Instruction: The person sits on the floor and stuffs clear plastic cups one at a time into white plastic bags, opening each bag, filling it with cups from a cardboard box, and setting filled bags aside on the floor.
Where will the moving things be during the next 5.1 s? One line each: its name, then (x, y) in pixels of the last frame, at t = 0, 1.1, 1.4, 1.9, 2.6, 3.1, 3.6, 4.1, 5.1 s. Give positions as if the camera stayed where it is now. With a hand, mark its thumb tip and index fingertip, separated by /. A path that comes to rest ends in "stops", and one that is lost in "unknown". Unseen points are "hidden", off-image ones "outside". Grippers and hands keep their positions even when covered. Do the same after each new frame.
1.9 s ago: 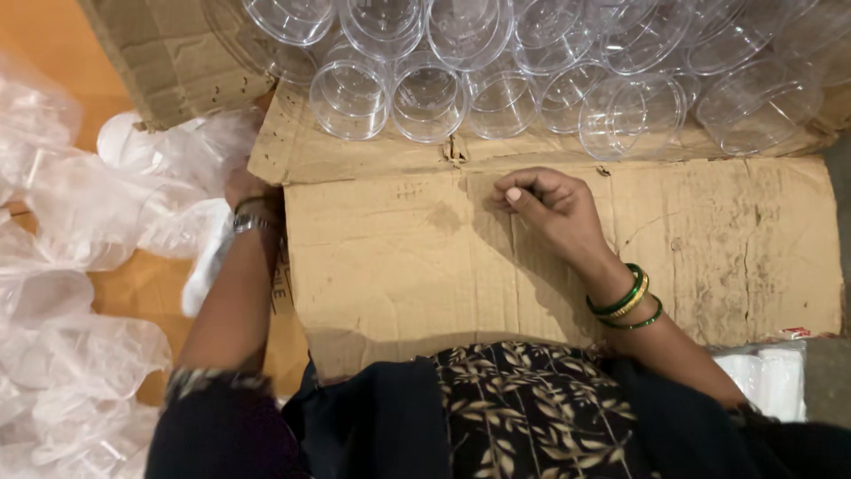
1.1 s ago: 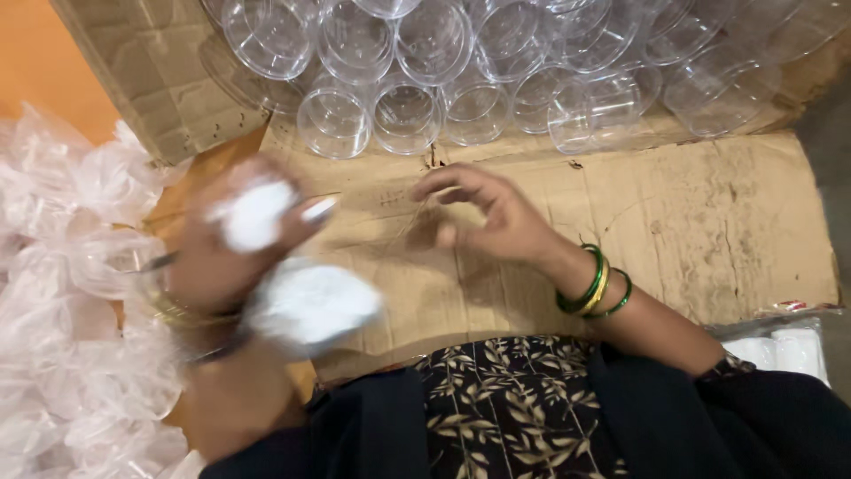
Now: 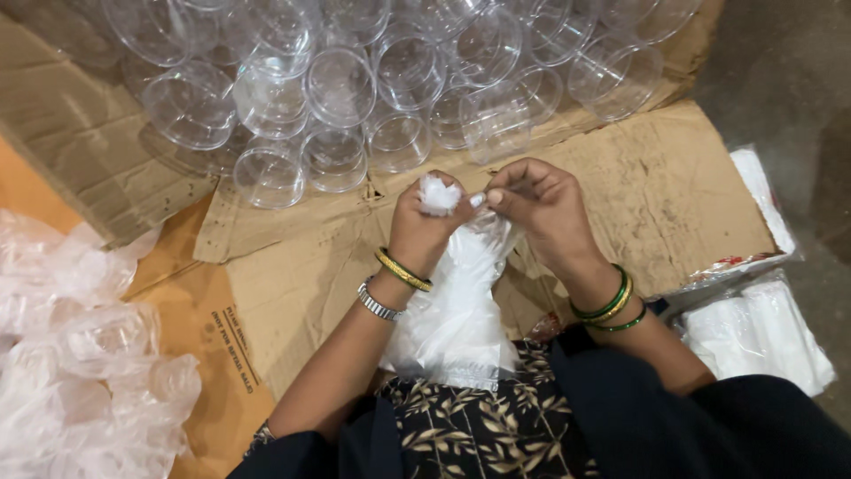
bundle of white plastic bags: (449, 299) (461, 258) (425, 287) (138, 471) (379, 246) (436, 238) (455, 262) (458, 270) (449, 261)
clear plastic cup: (499, 120) (478, 149) (501, 198) (190, 325) (203, 316) stops
clear plastic cup: hidden hidden hidden hidden (423, 80) (455, 123) (455, 130) (455, 130) (454, 163)
thin translucent plastic bag: (481, 239) (474, 140) (502, 198) (151, 357) (204, 323) stops
thin translucent plastic bag: hidden hidden hidden hidden hidden hidden (447, 168) (456, 182) (406, 112)
left hand: (467, 205)/(456, 191) (442, 127)/(451, 117) (403, 169)/(416, 157) (45, 396)/(16, 381) (288, 139)/(325, 137) (383, 147)/(388, 136) (420, 177)/(405, 161) (434, 189)/(427, 174) (408, 144)/(413, 143)
right hand: (496, 187)/(497, 184) (514, 110)/(502, 108) (490, 140)/(465, 143) (432, 65)/(434, 48) (410, 104)/(434, 41) (477, 146)/(508, 149) (486, 148)/(481, 148) (500, 175)/(498, 166) (490, 136)/(478, 112)

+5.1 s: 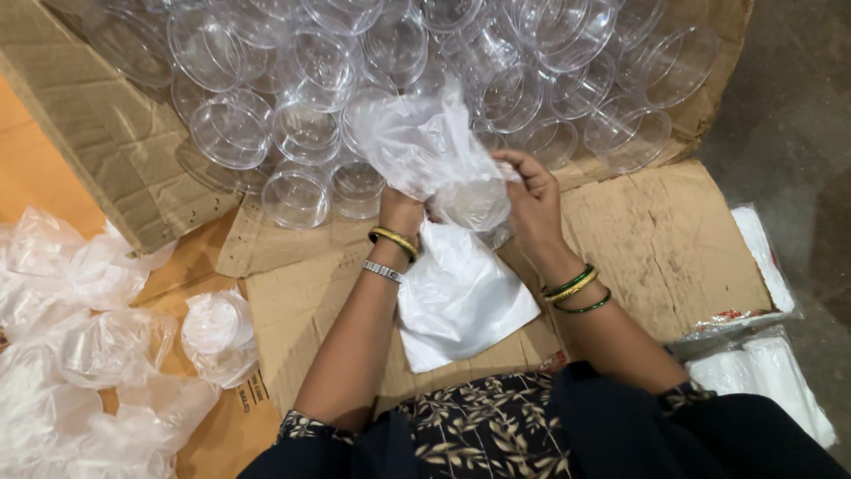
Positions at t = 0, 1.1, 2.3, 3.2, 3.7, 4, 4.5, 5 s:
bundle of white plastic bags: (459, 293) outside (437, 315) (454, 323) (459, 289) (451, 305) (426, 345) (293, 374)
clear plastic cup: hidden (570, 62) (453, 173) (453, 173) (453, 173) (452, 188) (424, 268) (346, 335)
thin translucent plastic bag: hidden hidden hidden (485, 234) (412, 127) (432, 150) (386, 248) (335, 326)
left hand: (427, 178)/(431, 177) (78, 434)/(37, 418) (443, 221)/(423, 196) (436, 219)/(446, 227) (430, 171)/(411, 160) (410, 176)/(417, 174) (394, 220)/(400, 212) (208, 323)/(208, 300)
right hand: (507, 177)/(497, 154) (546, 59)/(574, 30) (445, 253)/(454, 235) (516, 179)/(504, 195) (492, 161)/(480, 147) (496, 161)/(491, 149) (457, 209)/(432, 196) (417, 228)/(408, 236)

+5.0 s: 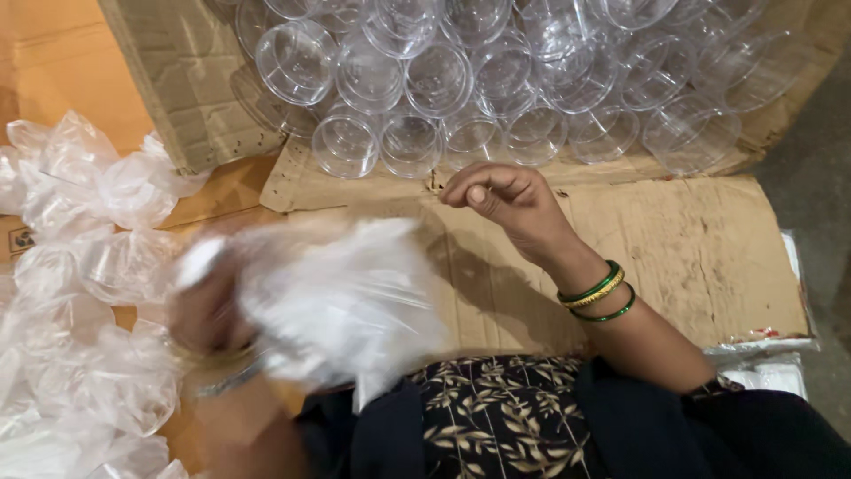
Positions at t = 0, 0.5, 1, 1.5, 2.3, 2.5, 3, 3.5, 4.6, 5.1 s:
bundle of white plastic bags: (319, 319) (80, 322) (153, 77) (255, 132) (485, 251) (481, 265) (479, 288) (481, 278) (459, 298) (129, 412)
clear plastic cup: (386, 286) (226, 309) hidden hidden hidden hidden hidden hidden hidden hidden
clear plastic cup: hidden hidden outside outside (515, 144) (515, 144) (515, 144) (515, 144) (490, 199) (217, 267)
thin translucent plastic bag: (366, 279) (207, 324) hidden hidden (230, 352) stops
thin translucent plastic bag: hidden hidden hidden hidden hidden hidden (512, 210) (500, 207) (487, 200) (182, 293)
left hand: (246, 255)/(247, 233) (90, 230)/(17, 199) outside (289, 82)/(230, 30) (441, 151)/(455, 108) (486, 186)/(473, 131) (488, 201)/(473, 180) (481, 179)/(478, 172) (453, 161)/(465, 151) (111, 308)/(100, 299)
right hand: (472, 193)/(460, 200) (501, 181)/(500, 179) (499, 190)/(500, 188) (512, 175)/(508, 167) (514, 196)/(515, 186) (523, 204)/(517, 193) (536, 189)/(545, 187) (527, 192)/(523, 203) (552, 142)/(521, 133) unknown

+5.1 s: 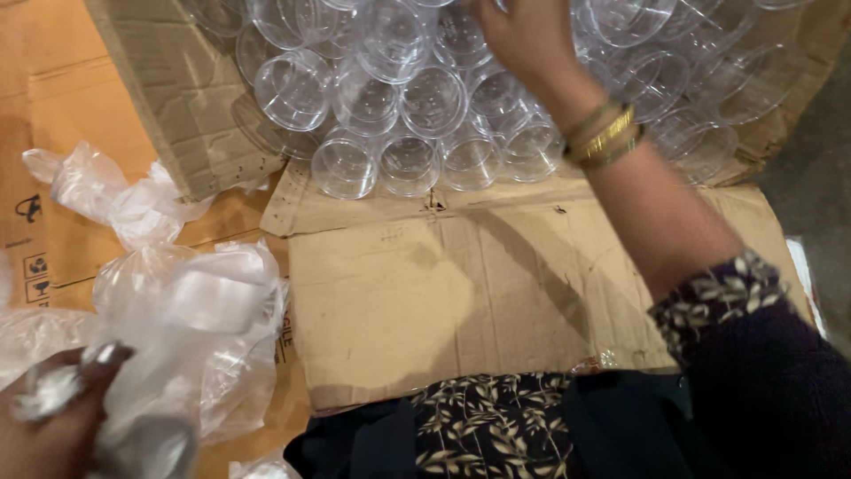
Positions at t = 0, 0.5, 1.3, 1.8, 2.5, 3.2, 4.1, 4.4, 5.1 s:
bundle of white plastic bags: (133, 442) (351, 289) (504, 278) (504, 286) (498, 296) (489, 276) (150, 451) (153, 417) (493, 272)
clear plastic cup: hidden (444, 18) (525, 163) (525, 163) (525, 163) (517, 185) (198, 312) hidden hidden
thin translucent plastic bag: (186, 319) (173, 304) stops
thin translucent plastic bag: hidden hidden hidden hidden (519, 220) (506, 169) (152, 332) hidden hidden
left hand: (115, 338)/(105, 329) (326, 226)/(347, 195) (485, 200)/(484, 152) (504, 213)/(491, 156) (486, 194)/(477, 187) (480, 150)/(472, 150) (102, 359)/(103, 345) (119, 343)/(88, 316) (463, 183)/(467, 146)

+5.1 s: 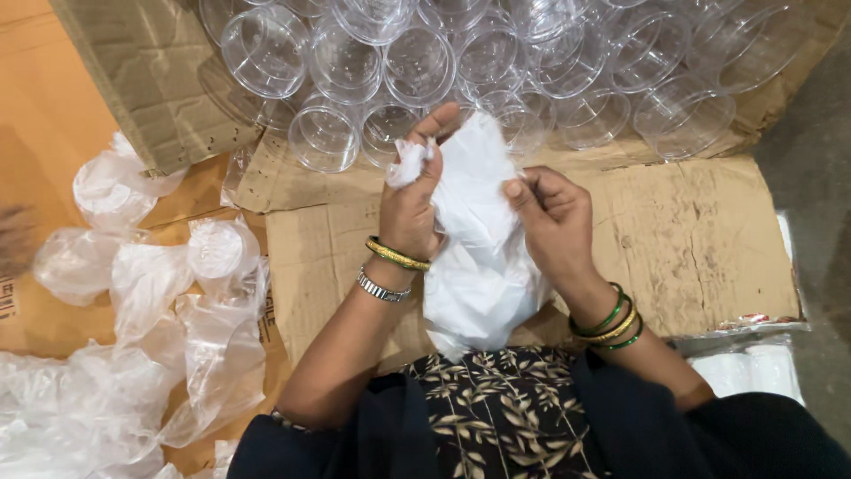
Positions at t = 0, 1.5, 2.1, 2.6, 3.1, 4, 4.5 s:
bundle of white plastic bags: (479, 246) (470, 255) (428, 316) (131, 449) (291, 312) (462, 256) (475, 265)
clear plastic cup: (508, 126) (494, 148) (465, 217) (188, 307) hidden hidden hidden
thin translucent plastic bag: hidden (468, 142) (458, 216) (123, 340) hidden hidden hidden
left hand: (447, 153)/(451, 112) (459, 126)/(448, 121) (431, 176)/(445, 167) (66, 368)/(51, 358) (265, 243)/(282, 209) (468, 175)/(455, 150) (481, 185)/(467, 172)
right hand: (509, 185)/(506, 185) (534, 110)/(525, 106) (506, 163)/(479, 143) unknown

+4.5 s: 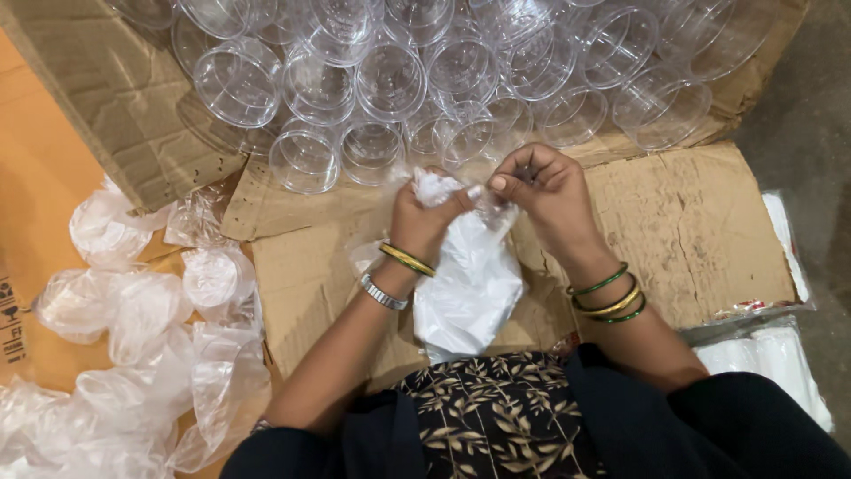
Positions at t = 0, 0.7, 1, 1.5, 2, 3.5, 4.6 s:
bundle of white plastic bags: (465, 273) (456, 260) (456, 255) (398, 316) outside (464, 281) (467, 289)
clear plastic cup: (476, 146) (476, 146) (474, 152) (423, 272) hidden hidden hidden
clear plastic cup: (343, 27) (343, 27) (343, 27) (343, 27) (346, 20) (483, 143) (488, 174)
thin translucent plastic bag: (489, 213) (484, 159) (469, 153) (408, 241) (98, 397) hidden hidden
thin translucent plastic bag: hidden hidden hidden hidden hidden (478, 200) (477, 174)
left hand: (464, 192)/(449, 181) (438, 150)/(428, 151) (432, 125)/(427, 129) (326, 200)/(331, 191) (16, 411)/outside (452, 189)/(442, 176) (437, 158)/(440, 145)
right hand: (499, 176)/(501, 170) (533, 119)/(543, 113) (511, 126)/(505, 114) (442, 164)/(431, 154) (353, 28)/outside (506, 169)/(499, 180) (527, 127)/(503, 115)

